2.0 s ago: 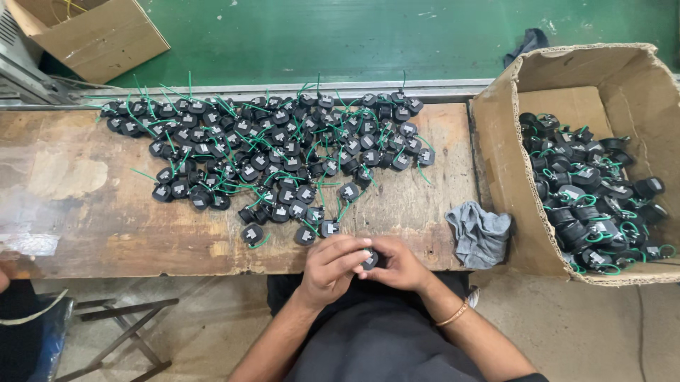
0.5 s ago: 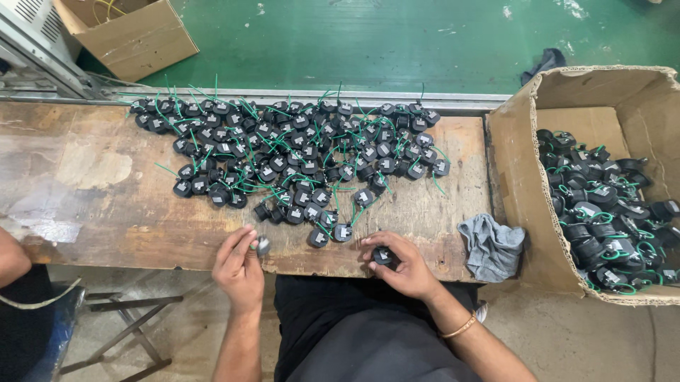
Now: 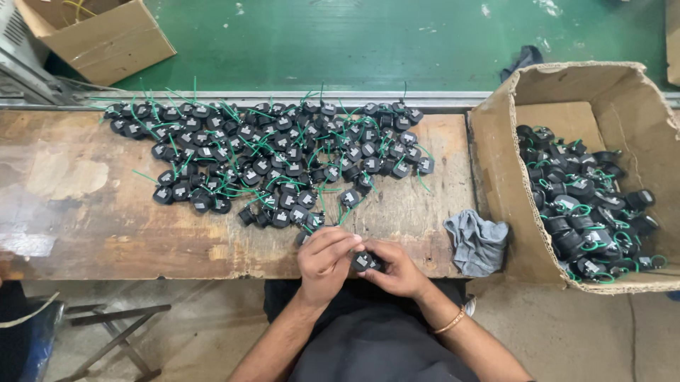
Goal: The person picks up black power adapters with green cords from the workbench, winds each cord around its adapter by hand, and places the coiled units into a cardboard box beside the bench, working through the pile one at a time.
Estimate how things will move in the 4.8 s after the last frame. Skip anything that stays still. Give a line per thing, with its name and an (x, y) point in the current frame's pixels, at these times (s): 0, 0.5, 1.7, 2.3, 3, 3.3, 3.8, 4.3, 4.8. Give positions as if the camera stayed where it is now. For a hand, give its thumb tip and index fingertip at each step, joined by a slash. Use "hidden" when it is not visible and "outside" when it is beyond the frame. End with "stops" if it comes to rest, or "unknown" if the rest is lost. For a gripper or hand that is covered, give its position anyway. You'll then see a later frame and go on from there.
black adapter with green cord: (299, 214) (299, 214) (364, 261) (363, 268) (382, 269) (384, 267) (383, 278) (381, 276) (374, 279)
black adapter with green cord: (303, 238) (303, 238) (303, 238) (303, 238) (297, 239) (303, 244) (364, 276) (361, 273) (356, 271)
left hand: (355, 245)/(357, 237) (365, 266)/(347, 262) (353, 245)/(358, 243) (365, 264)/(353, 260) (309, 240)/(298, 226) (305, 244)/(301, 238) (362, 260)/(364, 253) (353, 273)/(355, 263) (348, 269)/(343, 266)
right hand: (362, 274)/(355, 249) (357, 276)/(354, 259) (358, 278)/(359, 248) (354, 281)/(356, 258) (356, 279)/(373, 265) (357, 275)/(370, 261) (360, 293)/(358, 267) (360, 289)/(359, 260) (354, 281)/(351, 261)

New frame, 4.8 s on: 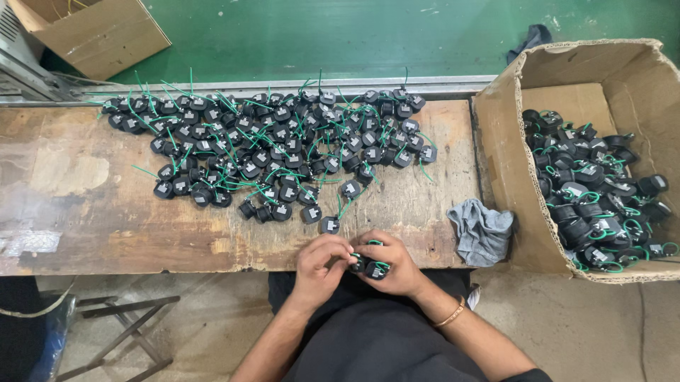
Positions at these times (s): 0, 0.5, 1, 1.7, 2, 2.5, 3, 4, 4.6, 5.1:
black adapter with green cord: (377, 270) (408, 229) (396, 238) (396, 250) (406, 240) (411, 229) (403, 233) (400, 237) (398, 246) (401, 233)
black adapter with green cord: (358, 262) (393, 225) (378, 230) (378, 244) (390, 231) (398, 218) (390, 218) (386, 224) (385, 232) (389, 219)
black adapter with green cord: (263, 212) (266, 227) (367, 260) (361, 260) (372, 245) (381, 232) (370, 223) hidden hidden hidden
black adapter with green cord: (248, 209) (248, 209) (248, 209) (248, 209) (246, 212) (243, 216) (335, 250) (368, 248) (364, 256) (371, 245)
left hand: (352, 259)/(346, 257) (275, 219)/(269, 212) (359, 249)/(353, 242) (369, 254)/(353, 249) (274, 220)/(271, 219) (248, 204)/(235, 186) (327, 235)/(327, 239) (357, 231)/(361, 230) (365, 249)/(349, 246) (168, 234)/(131, 230)
right hand: (357, 272)/(354, 252) (397, 236)/(390, 215) (382, 251)/(370, 227) (372, 264)/(367, 244) (386, 251)/(379, 228) (398, 235)/(386, 212) (388, 242)/(381, 208) (381, 250)/(376, 218) (374, 260)/(374, 228) (386, 241)/(380, 209)

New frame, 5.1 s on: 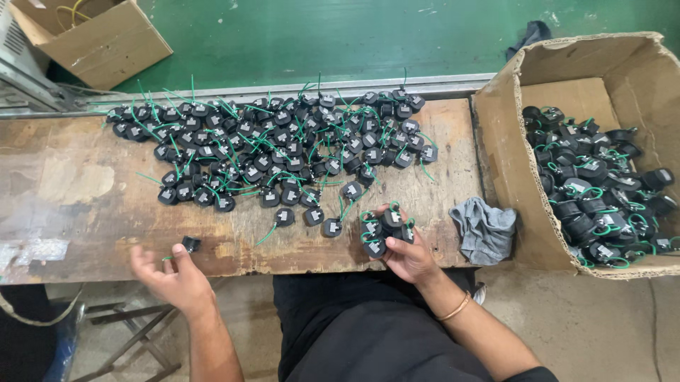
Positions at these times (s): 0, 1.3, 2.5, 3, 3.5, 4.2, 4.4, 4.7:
black adapter with green cord: (405, 233) (402, 239) (402, 238) (419, 245) (655, 223) hidden hidden hidden
black adapter with green cord: (392, 220) hidden (386, 222) (405, 224) hidden hidden hidden hidden
black adapter with green cord: (190, 244) (375, 244) (376, 243) (391, 242) hidden hidden hidden hidden
black adapter with green cord: (284, 218) (284, 218) (284, 218) (284, 218) (287, 216) (364, 250) stops
left hand: (174, 239)/(137, 237) (379, 224)/(373, 214) (341, 244)/(327, 235) (272, 233)/(257, 225) (280, 229)/(279, 222) (351, 242)/(362, 234) (358, 251)/(366, 241) (360, 252)/(352, 248)
right hand: (389, 242)/(382, 210) (387, 248)/(372, 209) (393, 250)/(378, 209) (389, 254)/(396, 211) (616, 219)/(660, 208) (355, 268)/(346, 235) (357, 273)/(353, 252) (354, 266)/(358, 251)

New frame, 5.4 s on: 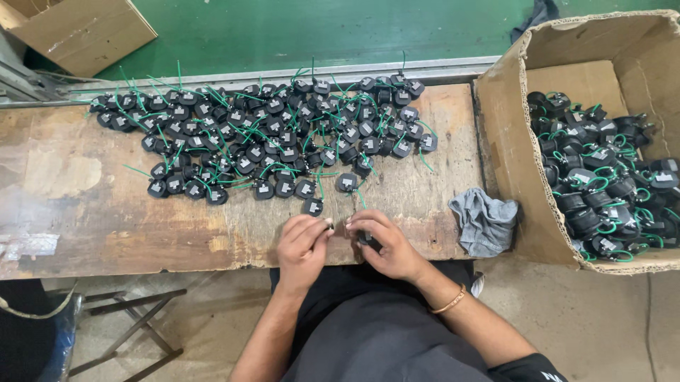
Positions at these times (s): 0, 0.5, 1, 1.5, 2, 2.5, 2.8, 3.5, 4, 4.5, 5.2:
black adapter with green cord: (328, 228) (362, 249) (358, 252) (364, 246) (371, 243) hidden hidden hidden hidden hidden hidden
black adapter with green cord: (312, 207) (312, 207) (312, 207) (317, 211) (348, 246) (359, 246) (365, 246) (382, 248) (382, 255) (380, 257) (413, 222)
black adapter with green cord: (305, 189) (305, 189) (305, 189) (305, 189) (305, 189) (305, 189) (305, 189) (339, 239) (361, 254) (359, 253) (399, 210)
black adapter with green cord: (285, 188) (285, 188) (285, 188) (285, 188) (285, 188) (285, 188) (285, 188) (285, 188) (285, 188) (285, 188) (297, 207)
left hand: (331, 231)/(328, 221) (355, 246)/(354, 236) (362, 243)/(348, 239) (327, 220)/(317, 200) (348, 243)/(343, 231) (352, 249)/(350, 240) (346, 231)/(339, 219) (342, 240)/(336, 227) (349, 254)/(349, 245) (347, 239)/(339, 238) (287, 206)/(287, 199)
right hand: (362, 247)/(350, 227) (355, 265)/(356, 243) (350, 264)/(356, 245) (357, 256)/(351, 238) (355, 259)/(352, 231) (353, 264)/(353, 237) (355, 262)/(360, 238) (355, 261)/(356, 231) (357, 272)/(352, 245) (355, 273)/(351, 245) (400, 225)/(391, 203)

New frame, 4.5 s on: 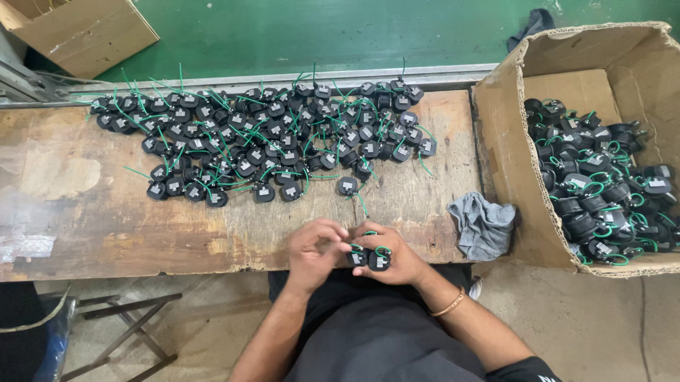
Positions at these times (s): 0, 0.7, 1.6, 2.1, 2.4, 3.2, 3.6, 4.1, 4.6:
black adapter with green cord: (379, 260) (412, 226) (393, 248) hidden hidden (402, 238) (410, 226) (397, 229) (394, 233)
black adapter with green cord: (358, 257) (398, 213) (377, 237) (409, 203) (406, 203) (396, 220) (401, 209) (377, 209) (379, 211)
black adapter with green cord: (290, 192) (297, 210) (360, 249) (394, 212) (385, 204) (373, 221) (378, 216) hidden hidden
black adapter with green cord: (347, 186) (347, 186) (347, 186) (348, 188) (335, 223) (367, 241) (377, 237) hidden hidden
black adapter with green cord: hidden hidden hidden hidden hidden hidden hidden (355, 238) (370, 228)
left hand: (346, 243)/(338, 241) (286, 209)/(286, 202) (365, 237)/(351, 234) (341, 210)/(351, 200) (327, 215)/(332, 208) (365, 235)/(352, 227) (321, 193)/(322, 177) (348, 220)/(346, 209) (367, 235)/(361, 228)
right hand: (354, 277)/(350, 249) (399, 229)/(389, 207) (368, 255)/(367, 229) (409, 215)/(396, 194) (402, 219)/(394, 192) (374, 251)/(383, 212) (389, 236)/(388, 202) (387, 237)/(370, 197) (369, 242)/(371, 198)

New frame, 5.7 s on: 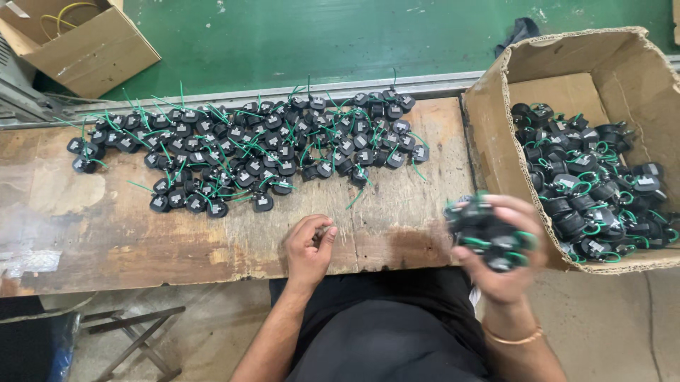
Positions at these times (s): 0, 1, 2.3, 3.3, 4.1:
black adapter with green cord: hidden hidden (304, 169) (304, 179) (303, 217)
left hand: (335, 228)/(329, 223) (330, 194)/(312, 167) (361, 245)/(355, 237) (307, 192)/(315, 176) (310, 228)/(315, 217)
right hand: (455, 254)/(499, 212) (389, 252)/(386, 240) (362, 252)/(362, 232) (359, 256)/(356, 237) (363, 246)/(360, 238)

